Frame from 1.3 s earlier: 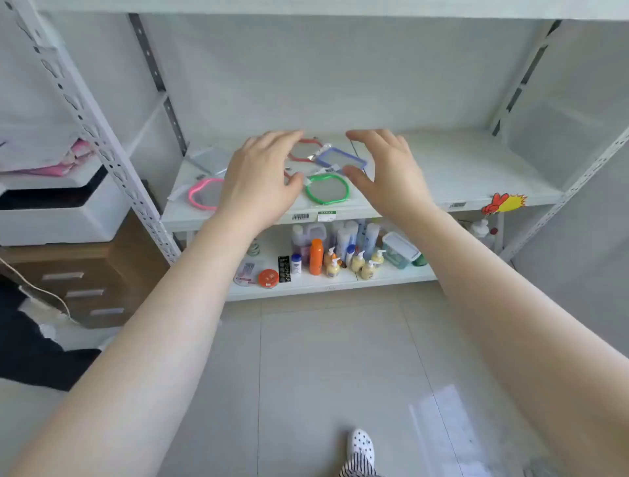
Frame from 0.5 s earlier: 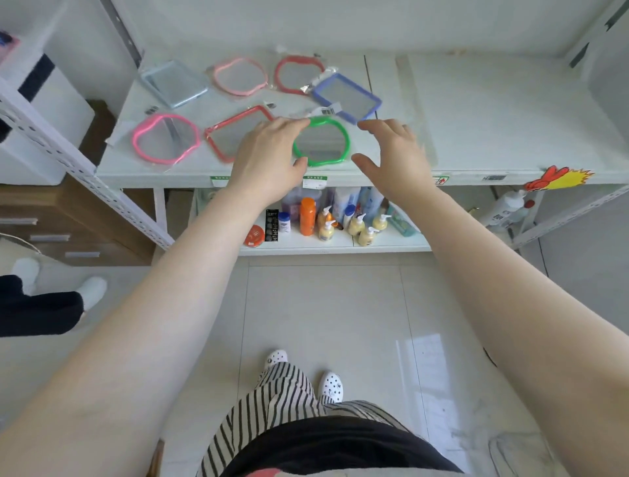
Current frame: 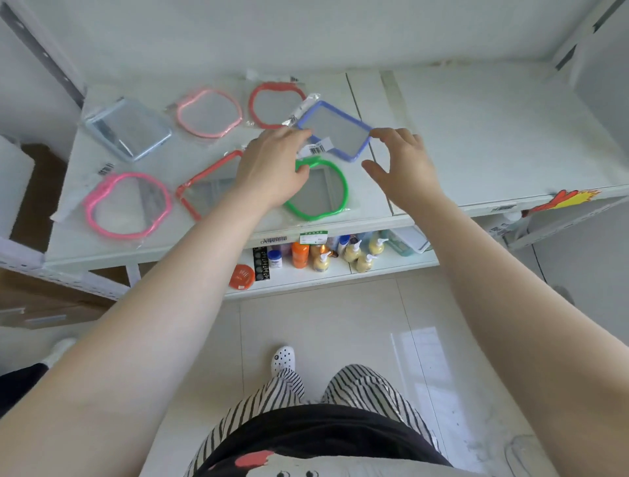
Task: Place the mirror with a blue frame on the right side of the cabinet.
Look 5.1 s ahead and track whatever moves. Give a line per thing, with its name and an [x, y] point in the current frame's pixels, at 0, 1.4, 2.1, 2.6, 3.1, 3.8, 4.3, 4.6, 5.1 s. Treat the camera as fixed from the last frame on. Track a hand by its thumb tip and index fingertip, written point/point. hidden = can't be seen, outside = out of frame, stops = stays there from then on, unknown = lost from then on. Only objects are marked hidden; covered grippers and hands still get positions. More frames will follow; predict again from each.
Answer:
blue rectangular mirror: [334, 130] [354, 111] [414, 136] [513, 192] outside outside [615, 111] [595, 107] [563, 90]
left hand: [302, 162]/[308, 127] [335, 109]/[331, 110] [393, 159]/[391, 158] [482, 220]/[475, 213] [609, 252]/[615, 252] [626, 166]/[619, 162] [628, 134]/[609, 134] [609, 123]/[592, 123] [575, 106]/[555, 98]
right hand: [368, 159]/[375, 128] [380, 118]/[384, 118] [436, 162]/[448, 164] [535, 231]/[543, 240] outside outside outside outside [599, 103]/[603, 101]

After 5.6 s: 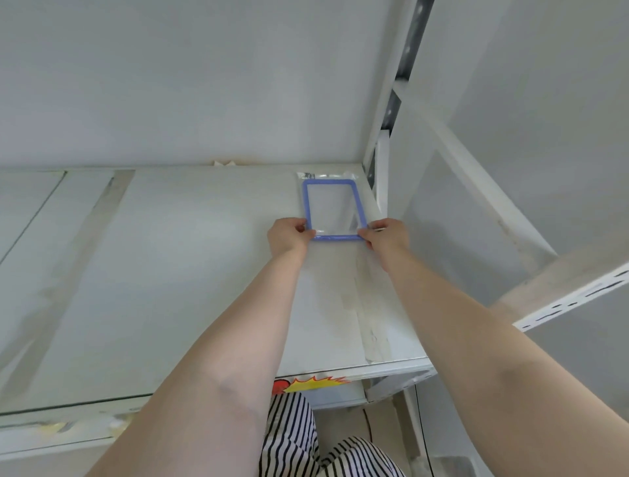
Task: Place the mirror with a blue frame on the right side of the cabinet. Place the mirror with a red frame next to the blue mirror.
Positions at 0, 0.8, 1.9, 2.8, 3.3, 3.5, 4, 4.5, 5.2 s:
left hand: [313, 230]/[303, 221] [313, 225]/[301, 215] outside outside outside outside outside outside outside
right hand: [356, 230]/[366, 229] [369, 225]/[386, 223] outside/[11, 373] outside outside outside outside outside outside

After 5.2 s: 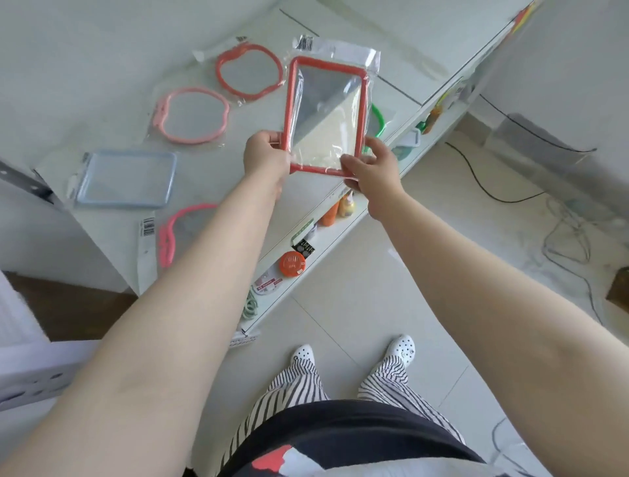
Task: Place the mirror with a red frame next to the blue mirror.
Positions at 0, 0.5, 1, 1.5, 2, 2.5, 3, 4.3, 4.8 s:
red rectangular mirror: [326, 116] [434, 114] [508, 89] [550, 39] [565, 2] outside outside outside outside
left hand: [290, 159]/[289, 141] [419, 149]/[413, 141] [492, 118]/[487, 110] [531, 63]/[526, 53] [565, 15]/[552, 14] outside outside outside outside
right hand: [343, 159]/[357, 142] [468, 151]/[469, 151] [540, 123]/[543, 118] [575, 63]/[582, 61] [599, 17]/[596, 17] outside outside outside outside

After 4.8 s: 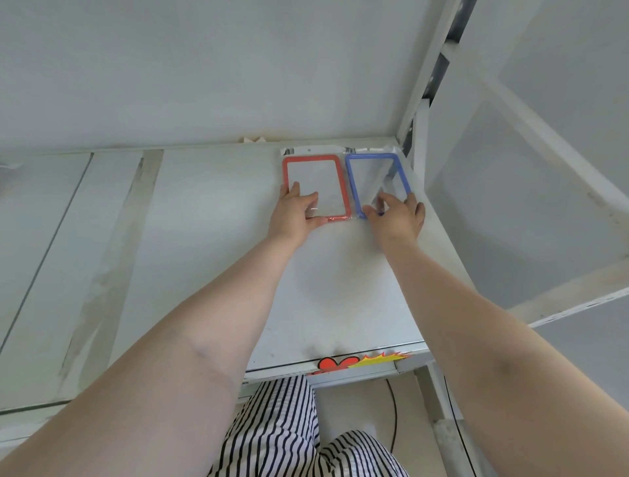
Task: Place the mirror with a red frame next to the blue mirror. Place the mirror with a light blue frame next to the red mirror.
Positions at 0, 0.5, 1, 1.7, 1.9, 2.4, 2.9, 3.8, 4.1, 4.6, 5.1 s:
left hand: [325, 216]/[315, 194] [324, 213]/[311, 184] [283, 252]/[287, 221] outside outside outside outside outside outside outside outside
right hand: [369, 205]/[376, 204] [367, 205]/[383, 190] [331, 255]/[337, 231] [61, 396]/[81, 351] outside outside outside outside outside outside outside

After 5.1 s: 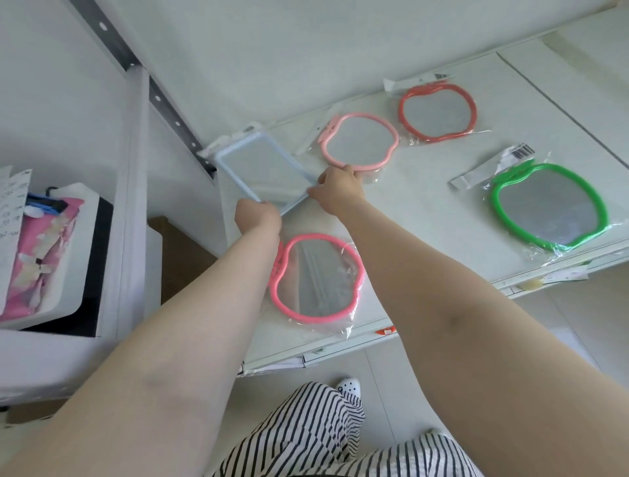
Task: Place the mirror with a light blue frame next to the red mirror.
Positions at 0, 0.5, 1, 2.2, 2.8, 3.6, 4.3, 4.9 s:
light blue rectangular mirror: [266, 173] [386, 128] outside outside outside outside outside outside
left hand: [260, 206]/[257, 206] [359, 177]/[355, 177] outside outside outside outside outside outside
right hand: [311, 188]/[325, 177] [431, 170]/[443, 174] outside outside outside outside outside outside

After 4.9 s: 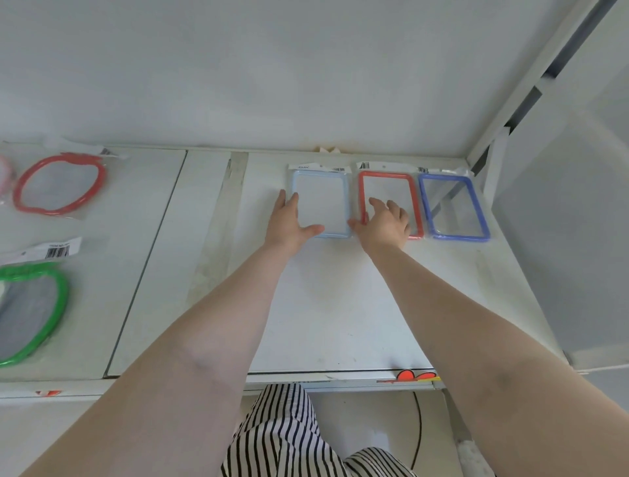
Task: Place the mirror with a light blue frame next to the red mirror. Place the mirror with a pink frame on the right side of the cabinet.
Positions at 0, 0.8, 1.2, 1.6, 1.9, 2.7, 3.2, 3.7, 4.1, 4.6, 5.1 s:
left hand: [322, 227]/[293, 195] [329, 234]/[303, 196] [304, 256]/[297, 228] [257, 309]/[262, 281] [192, 336]/[210, 302] outside outside outside outside outside outside
right hand: [354, 218]/[374, 198] [360, 222]/[373, 206] [353, 252]/[360, 235] [308, 306]/[316, 279] [236, 345]/[255, 317] outside outside outside outside outside outside

